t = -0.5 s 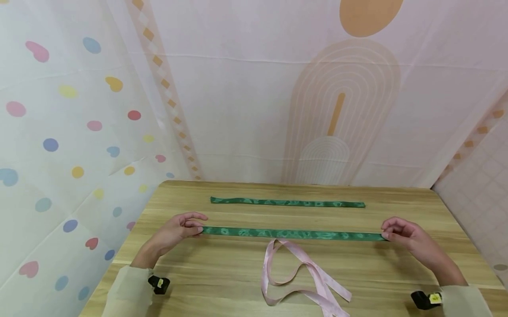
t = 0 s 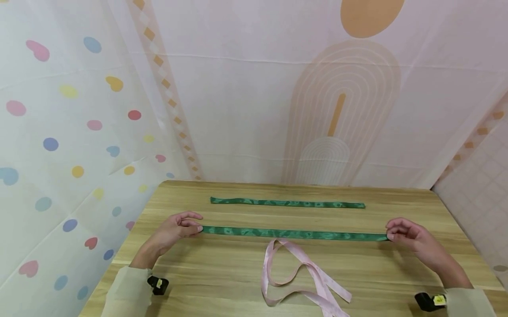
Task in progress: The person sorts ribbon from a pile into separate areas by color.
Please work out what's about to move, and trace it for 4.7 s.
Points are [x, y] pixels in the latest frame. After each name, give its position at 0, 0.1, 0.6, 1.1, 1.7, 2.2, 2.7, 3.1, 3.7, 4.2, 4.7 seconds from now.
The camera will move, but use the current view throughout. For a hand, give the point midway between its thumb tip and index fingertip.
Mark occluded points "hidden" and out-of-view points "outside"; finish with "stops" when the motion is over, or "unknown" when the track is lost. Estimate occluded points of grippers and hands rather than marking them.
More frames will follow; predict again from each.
green satin ribbon: [293, 234] [293, 234] [292, 232] [293, 231] [292, 227] [291, 224] [291, 222] [291, 221] [291, 218] stops
left hand: [191, 223] [191, 223] [189, 222] [189, 221] [189, 218] [188, 215] [190, 212] [190, 211] [193, 209] [195, 207] [194, 203]
right hand: [374, 231] [374, 231] [374, 231] [374, 230] [374, 227] [373, 224] [370, 221] [368, 219] [366, 215] [363, 213] [362, 211]

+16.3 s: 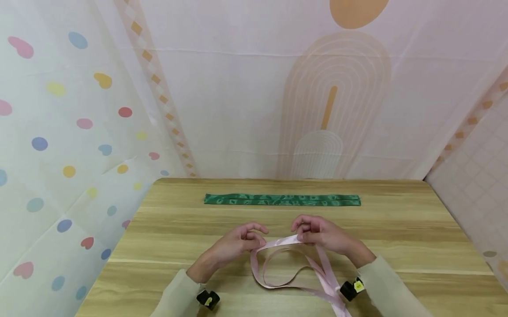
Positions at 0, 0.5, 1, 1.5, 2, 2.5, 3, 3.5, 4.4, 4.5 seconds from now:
pink satin ribbon: [268, 245] [272, 242] [275, 238] [277, 235] [285, 234] [289, 232] [291, 232] stops
left hand: [254, 236] [249, 237] [246, 236] [240, 234] [233, 230] [226, 230] [217, 230] [210, 227] [204, 224] [203, 225]
right hand: [282, 234] [293, 232] [299, 227] [306, 226] [315, 226] [323, 226] [328, 225] [330, 225] [336, 225] [336, 226]

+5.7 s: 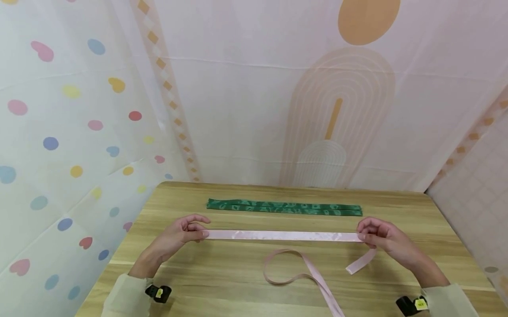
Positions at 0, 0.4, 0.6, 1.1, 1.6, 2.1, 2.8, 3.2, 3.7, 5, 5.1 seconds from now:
left hand: [198, 227] [194, 225] [193, 225] [189, 226] [186, 226] [186, 226] [182, 226] [182, 225] [184, 226] stops
right hand: [346, 234] [351, 234] [353, 234] [364, 235] [374, 236] [379, 237] [380, 236] [378, 237] [376, 238] stops

